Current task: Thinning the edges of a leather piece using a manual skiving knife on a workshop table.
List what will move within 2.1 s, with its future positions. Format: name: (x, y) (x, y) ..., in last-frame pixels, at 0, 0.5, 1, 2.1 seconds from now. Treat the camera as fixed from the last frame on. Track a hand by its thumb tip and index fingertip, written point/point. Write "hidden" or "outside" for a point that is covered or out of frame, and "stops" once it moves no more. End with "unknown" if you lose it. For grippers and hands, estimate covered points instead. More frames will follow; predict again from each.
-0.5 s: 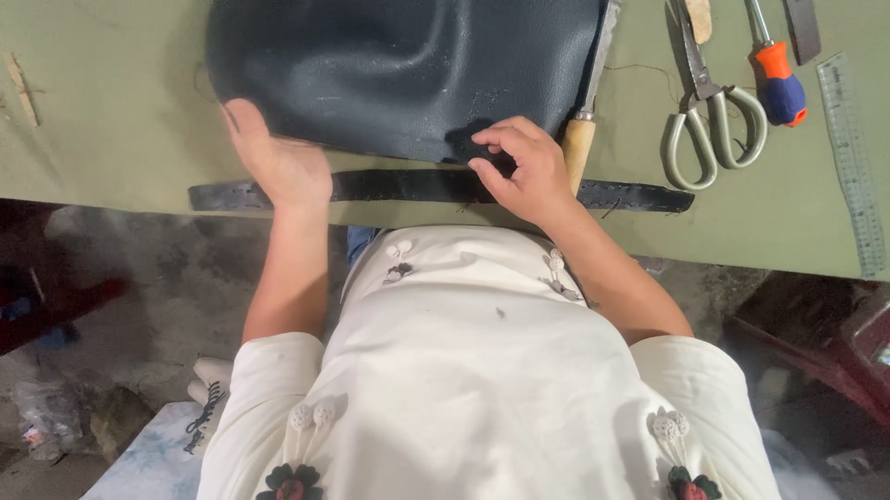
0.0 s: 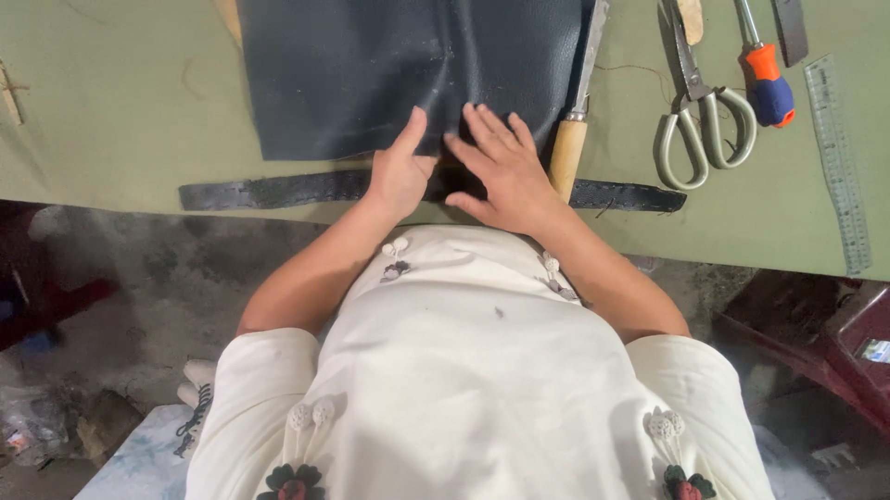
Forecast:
left hand: (424, 123)/(442, 126) (416, 138)/(418, 137) (451, 104)/(461, 154) (396, 100)/(468, 96)
right hand: (445, 196)/(449, 138) (533, 124)/(529, 120) (455, 209)/(442, 169) (445, 107)/(441, 120)

